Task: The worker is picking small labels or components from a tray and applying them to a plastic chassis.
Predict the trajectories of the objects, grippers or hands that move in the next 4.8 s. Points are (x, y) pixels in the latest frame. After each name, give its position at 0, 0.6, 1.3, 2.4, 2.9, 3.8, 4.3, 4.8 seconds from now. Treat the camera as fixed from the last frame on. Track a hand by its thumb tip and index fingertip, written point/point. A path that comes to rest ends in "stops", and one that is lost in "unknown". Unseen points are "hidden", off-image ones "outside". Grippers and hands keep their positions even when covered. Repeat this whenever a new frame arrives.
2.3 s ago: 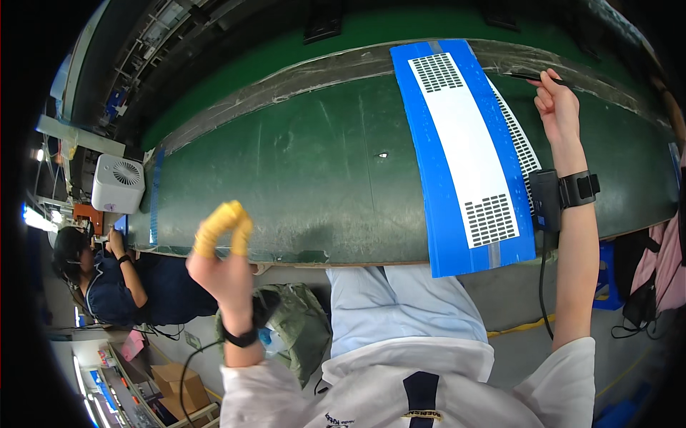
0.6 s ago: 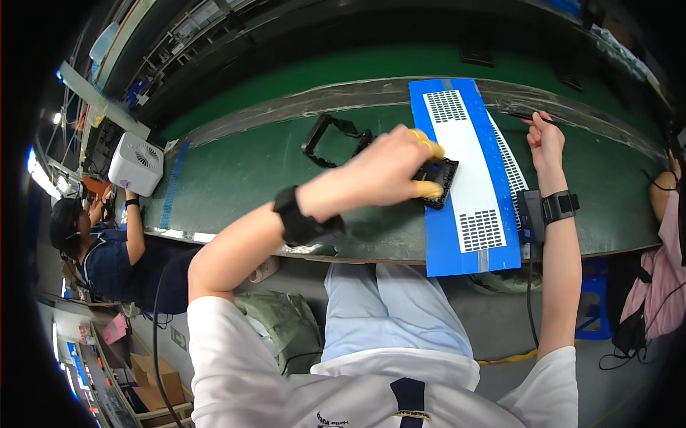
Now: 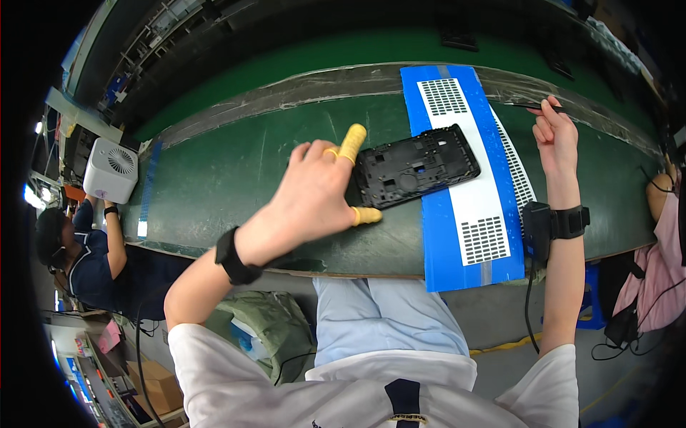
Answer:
dark metal tweezers: (539, 107) (442, 138) (433, 136) (430, 143) (429, 143) (429, 141) (438, 132) (510, 143)
left hand: (365, 210)/(360, 131) (370, 224)/(357, 160) (371, 227)/(362, 157) (370, 228)/(362, 157) (370, 229)/(361, 157) (372, 225)/(372, 160) (373, 222)/(384, 175) (350, 234)/(324, 145)
right hand: (547, 101)/(548, 96) (447, 126)/(454, 114) (429, 136)/(436, 117) (427, 137)/(432, 121) (426, 137)/(431, 122) (424, 139)/(430, 122) (436, 128)/(442, 116) (517, 138)/(519, 132)

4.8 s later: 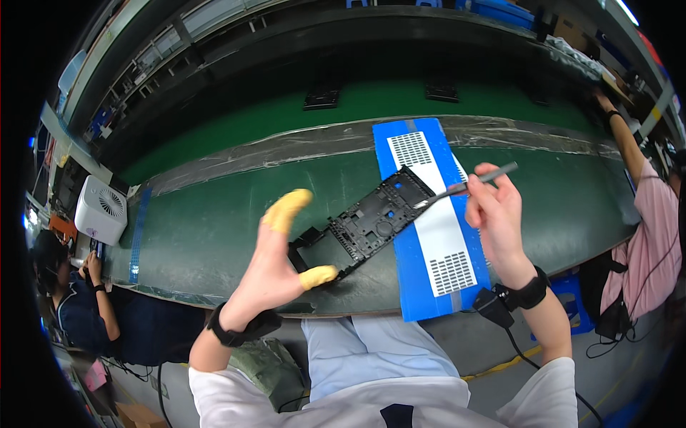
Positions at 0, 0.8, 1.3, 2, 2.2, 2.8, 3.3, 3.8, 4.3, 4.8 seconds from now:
dark metal tweezers: (467, 185) (482, 234) (484, 234) (495, 248) (494, 248) (495, 235) (458, 227) (414, 225) (409, 228) (409, 228)
black plastic chassis: (361, 228) (271, 232) (270, 226) (217, 97) (209, 124) stops
black plastic chassis: (324, 90) (324, 90) (324, 90) (324, 90) (324, 90) (351, 221) (373, 249) (327, 254) (309, 242) (309, 244)
left hand: (336, 276)/(310, 202) (299, 196)/(275, 123) (254, 277)/(226, 213) (230, 112)/(214, 106) (272, 120)/(275, 111) (406, 239)/(413, 173) (350, 262)/(344, 201) (366, 296)/(340, 240) (366, 292)/(340, 243) (365, 292)/(341, 246)
right hand: (473, 180)/(476, 174) (487, 227)/(493, 217) (479, 233)/(488, 222) (494, 247)/(504, 235) (497, 246)/(506, 233) (506, 230)/(513, 221) (460, 220)/(468, 206) (412, 220)/(419, 208) stops

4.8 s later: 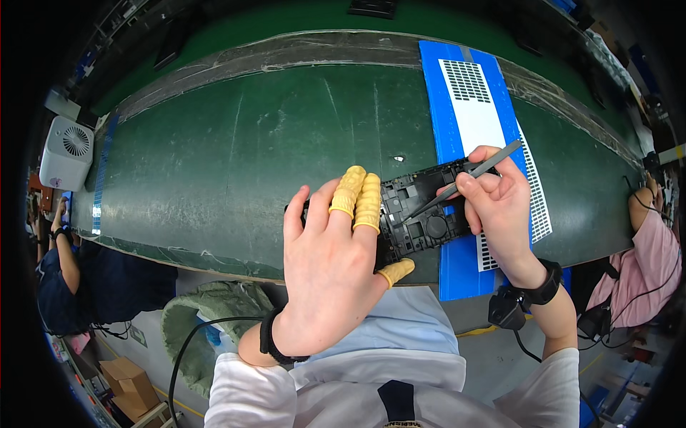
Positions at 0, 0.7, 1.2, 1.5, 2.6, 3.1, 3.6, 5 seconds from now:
dark metal tweezers: (463, 181) (463, 180) (463, 179) (463, 179) (550, 205) (540, 209) (536, 211) (543, 213)
black plastic chassis: (397, 214) (398, 213) (401, 211) (401, 210) (463, 305) (224, 191) (279, 158) (129, 52)
black plastic chassis: (372, 6) (372, 6) (372, 6) (372, 6) (372, 6) (372, 6) (372, 6) (356, 103)
left hand: (393, 259)/(369, 192) (390, 265)/(371, 188) (390, 265)/(371, 186) (389, 266)/(383, 188) (336, 283)/(283, 186) (308, 69)/outside (256, 199)/(221, 107) (452, 159)/(443, 118)

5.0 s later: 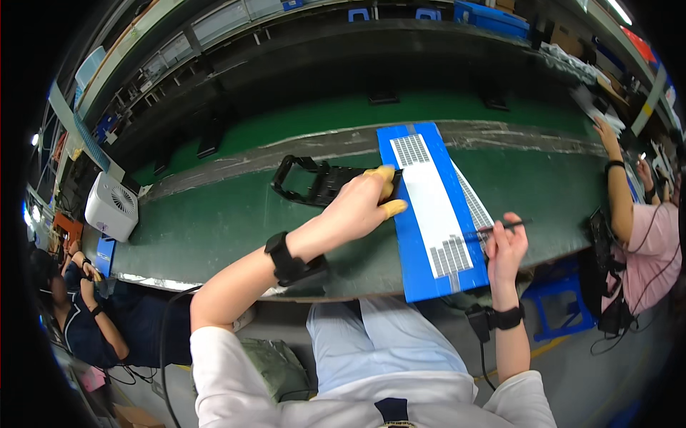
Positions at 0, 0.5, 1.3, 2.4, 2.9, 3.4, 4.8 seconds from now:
dark metal tweezers: (495, 229) (495, 227) (431, 209) (429, 214) (429, 214) (428, 214) (485, 219)
black plastic chassis: (332, 184) (390, 224) (385, 244) hidden hidden hidden (379, 261)
left hand: (397, 206)/(389, 182) (350, 250)/(353, 196) (384, 272)/(380, 230) unknown
right hand: (499, 223)/(505, 215) (497, 221)/(501, 213) (427, 209)/(432, 196) (428, 210)/(434, 195) (428, 210)/(434, 195) (428, 210)/(434, 195) (487, 211)/(490, 203)

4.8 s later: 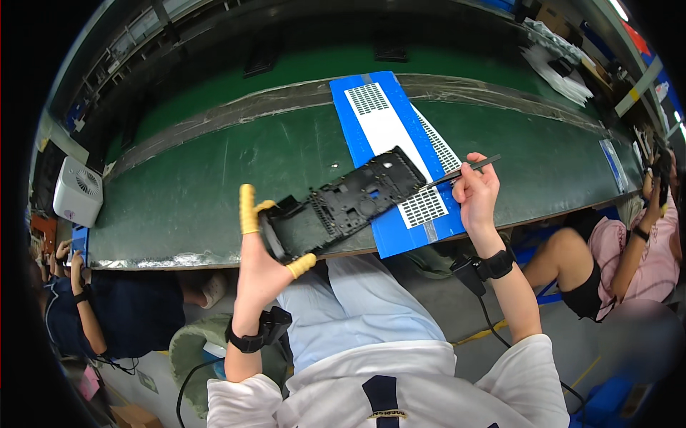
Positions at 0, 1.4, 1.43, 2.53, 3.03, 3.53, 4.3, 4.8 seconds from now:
dark metal tweezers: (461, 172) (457, 185) (457, 185) (455, 173) (423, 157) (374, 154) stops
black plastic chassis: (343, 205) (175, 106) stops
black plastic chassis: (260, 56) (260, 56) (260, 56) (333, 158) (341, 187) (318, 179) (311, 177) (311, 177)
left hand: (310, 259)/(246, 186) (182, 119)/(150, 117) (183, 111)/(151, 112) (348, 190)/(357, 105) (334, 229)/(319, 162) (337, 230)/(326, 185) stops
right hand: (463, 163)/(466, 155) (458, 183)/(466, 171) (460, 183)/(468, 172) (458, 167)/(464, 159) (423, 148)/(428, 137) (371, 151)/(376, 138) stops

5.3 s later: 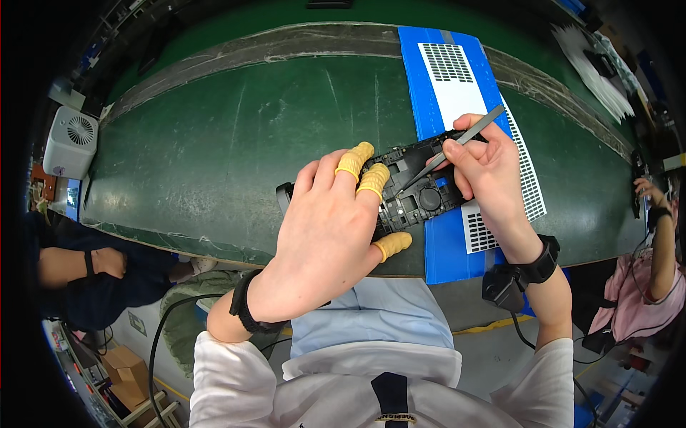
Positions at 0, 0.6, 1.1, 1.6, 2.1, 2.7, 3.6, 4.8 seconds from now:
dark metal tweezers: (451, 150) (455, 148) (464, 140) (541, 191) (533, 192) (531, 193) (529, 209) (534, 195)
black plastic chassis: (384, 190) (384, 190) (399, 199) (421, 216) (147, 66) (236, 142) outside outside
black plastic chassis: (329, 3) (329, 3) (329, 3) (329, 3) (329, 3) (329, 3) (329, 3) (312, 170)
right hand: (448, 142)/(455, 127) (452, 143)/(459, 127) (471, 130)/(473, 117) (544, 185)/(548, 174) (538, 187)/(543, 180) (534, 189)/(542, 182) (538, 203)/(548, 196) (541, 190)/(548, 182)

